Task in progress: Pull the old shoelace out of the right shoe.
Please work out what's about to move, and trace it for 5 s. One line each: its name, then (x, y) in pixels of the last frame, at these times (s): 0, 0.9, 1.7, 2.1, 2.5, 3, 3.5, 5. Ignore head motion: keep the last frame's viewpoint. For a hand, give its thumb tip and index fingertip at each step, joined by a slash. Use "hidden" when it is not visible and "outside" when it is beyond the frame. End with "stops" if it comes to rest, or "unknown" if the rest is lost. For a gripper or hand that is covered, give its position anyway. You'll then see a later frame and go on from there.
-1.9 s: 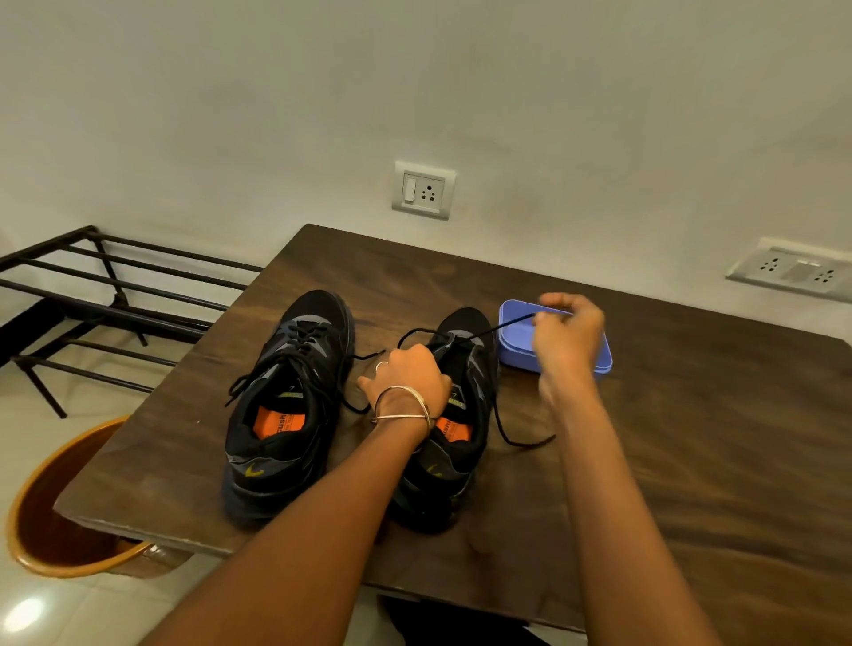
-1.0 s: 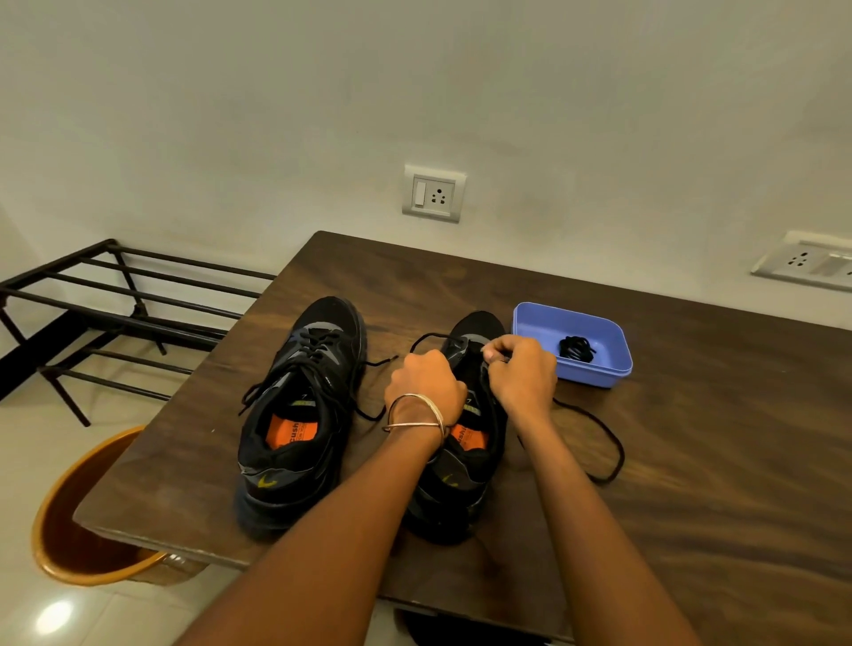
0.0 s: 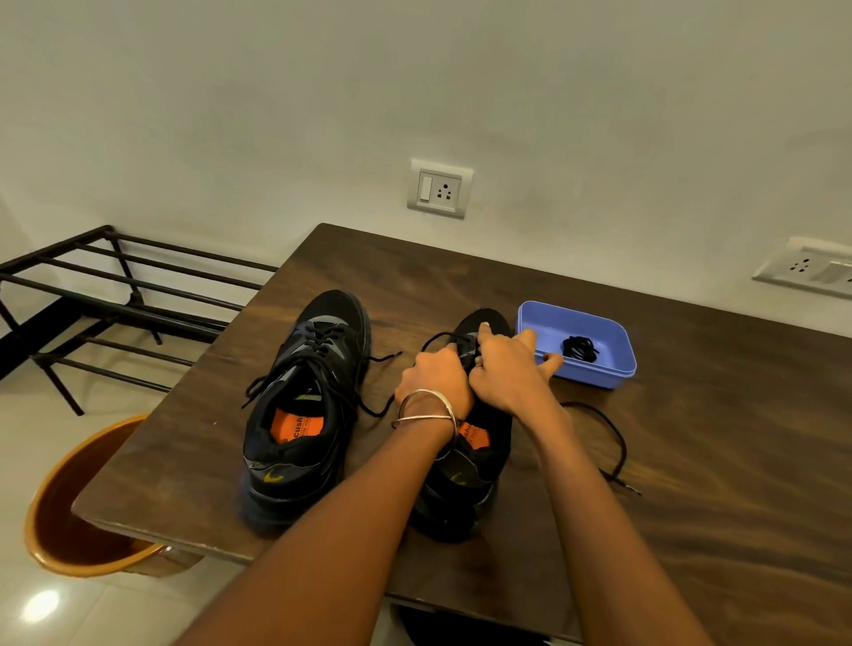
black shoelace: (596, 413) (561, 194) (509, 304) (495, 280) (523, 140) (433, 361) (459, 352) (527, 353)
left hand: (461, 368)/(455, 352) (478, 384)/(459, 353) (493, 319)/(486, 324) (491, 262)/(487, 265) (489, 113)/(505, 113) (427, 351)/(419, 349) (458, 322)/(456, 338) (483, 350)/(456, 350)
right hand: (482, 366)/(482, 332) (572, 207)/(558, 158) (472, 367)/(494, 385) (465, 370)/(496, 403) (456, 362)/(493, 394) (474, 393)/(486, 390) (492, 395)/(465, 353) (544, 350)/(539, 341)

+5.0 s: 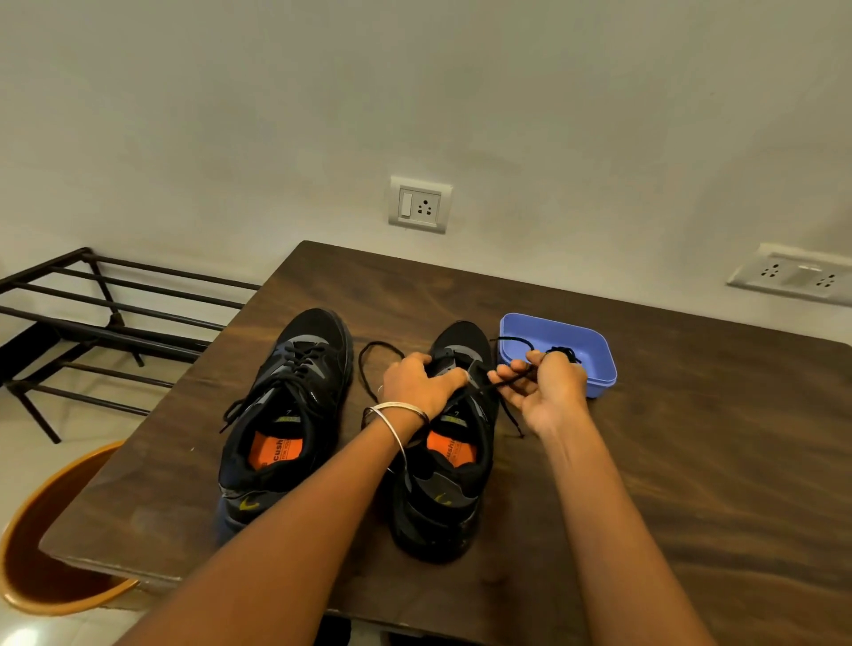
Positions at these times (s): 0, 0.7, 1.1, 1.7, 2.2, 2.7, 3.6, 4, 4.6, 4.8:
black shoelace: (509, 366) (449, 408) (448, 411) (437, 408) (392, 345) (408, 391) (388, 390) (362, 377) (297, 329) (116, 195)
left hand: (466, 365)/(440, 366) (462, 338)/(463, 336) (462, 343)/(453, 344) (451, 307)/(438, 295) (473, 353)/(467, 355) (407, 334)/(420, 347) (371, 333)/(374, 335) (315, 315)/(341, 318) (316, 293)/(285, 224) (244, 282)/(212, 190)
right hand: (526, 363)/(520, 354) (470, 393)/(480, 393) (460, 417)/(480, 397) (468, 420)/(508, 380) (474, 420)/(500, 390) (478, 422)/(504, 384) (429, 337)/(424, 333) (360, 404)/(384, 389) (326, 282)/(317, 265) (180, 187)/(165, 159)

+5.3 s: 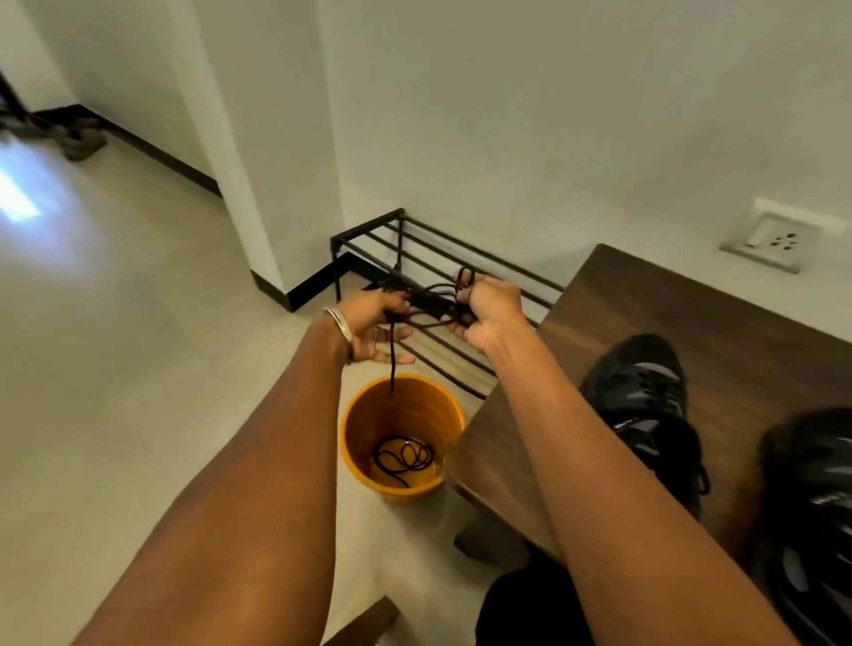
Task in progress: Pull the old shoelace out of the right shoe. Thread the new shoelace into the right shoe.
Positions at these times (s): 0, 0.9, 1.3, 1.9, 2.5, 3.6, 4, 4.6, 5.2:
black shoelace: (426, 301) (398, 454) hidden hidden hidden hidden hidden hidden hidden
left hand: (410, 313)/(419, 305) (373, 334)/(382, 336) (549, 261)/(558, 252) (822, 395)/(846, 390) (772, 384)/(803, 384) outside outside outside outside
right hand: (465, 300)/(451, 278) (441, 354)/(431, 348) (643, 302)/(633, 285) outside outside outside outside outside outside

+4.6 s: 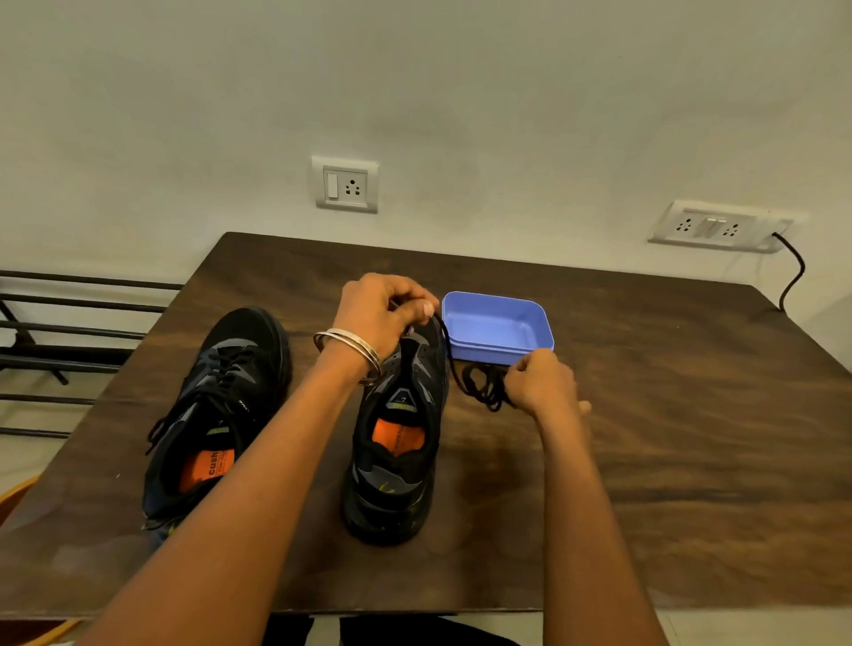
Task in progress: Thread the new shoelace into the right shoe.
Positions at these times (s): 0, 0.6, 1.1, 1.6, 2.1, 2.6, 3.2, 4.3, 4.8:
black shoelace: (479, 381) (468, 397) (495, 416) (487, 416) (487, 414) (489, 415) (482, 416) (348, 297) (387, 341)
left hand: (426, 307)/(435, 301) (395, 293)/(404, 283) (407, 355)/(393, 335) (390, 348)/(391, 334) (389, 339)/(390, 334) (375, 340)/(391, 336) (382, 349)/(393, 338) (317, 205)/(322, 191) (378, 338)/(379, 344)
right hand: (517, 378)/(514, 385) (426, 309)/(426, 304) (420, 340)/(411, 341) (410, 339)/(399, 343) (403, 345)/(394, 357) (398, 335)/(395, 354) (414, 349)/(403, 352) (404, 352)/(403, 358) (405, 348)/(401, 356)

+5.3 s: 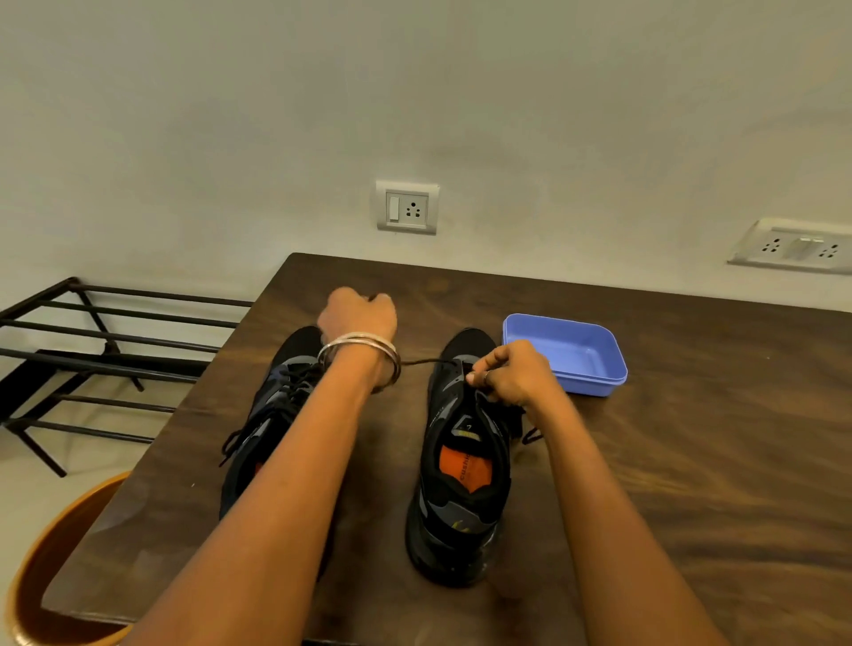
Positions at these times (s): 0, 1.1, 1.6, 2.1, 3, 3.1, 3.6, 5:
black shoelace: (423, 361) (538, 342) (523, 358) (478, 321) (457, 320) (438, 360) (433, 386) (379, 383)
left hand: (382, 313)/(376, 324) (530, 339)/(521, 353) (437, 332)/(443, 298) (415, 295)/(414, 298) (387, 292)/(371, 287) (401, 299)/(395, 284) (497, 347)/(501, 337) (469, 364)/(455, 363)
right hand: (478, 377)/(479, 379) (539, 344)/(536, 344) (563, 347)/(565, 365) (567, 348)/(565, 364) (554, 358)/(542, 356) (550, 364)/(540, 363) (514, 350)/(516, 345) (509, 383)/(494, 384)

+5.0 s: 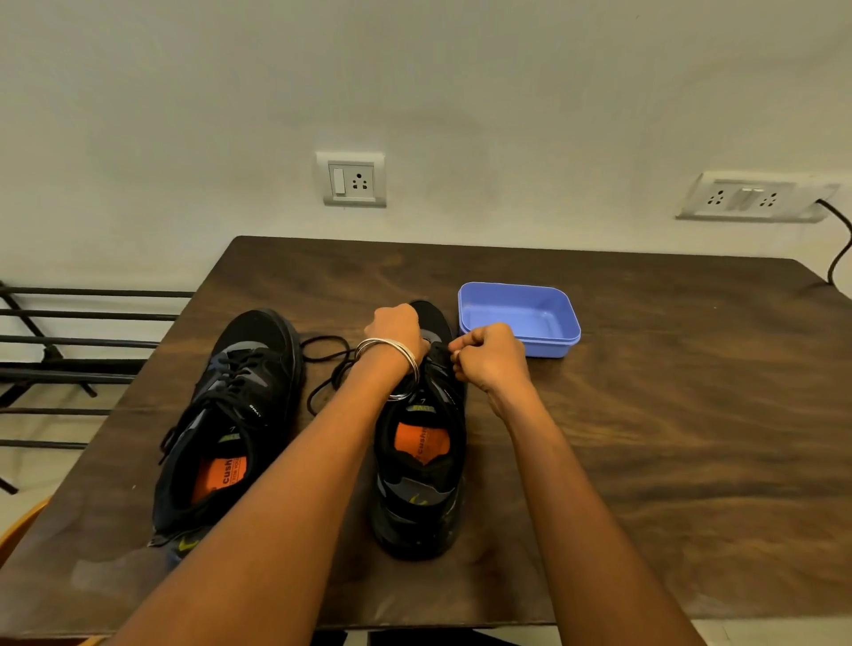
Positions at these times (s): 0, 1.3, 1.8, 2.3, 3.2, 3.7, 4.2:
black shoelace: (328, 362) (335, 372) (444, 333) (446, 334) (424, 336) (424, 239) (425, 111)
black sneaker with orange insole: (421, 429) (416, 429) (413, 427) (413, 427) (413, 427) (402, 432) (404, 427)
left hand: (421, 336)/(408, 336) (422, 338)/(419, 348) (387, 281)/(404, 311) (411, 264)/(417, 257) (428, 293)/(436, 287) (405, 109)/(418, 90) outside
right hand: (462, 352)/(447, 354) (449, 343)/(446, 339) (480, 325)/(470, 321) (488, 234)/(482, 220) (443, 293)/(453, 303) (394, 378)/(426, 365) (393, 227)/(400, 205)

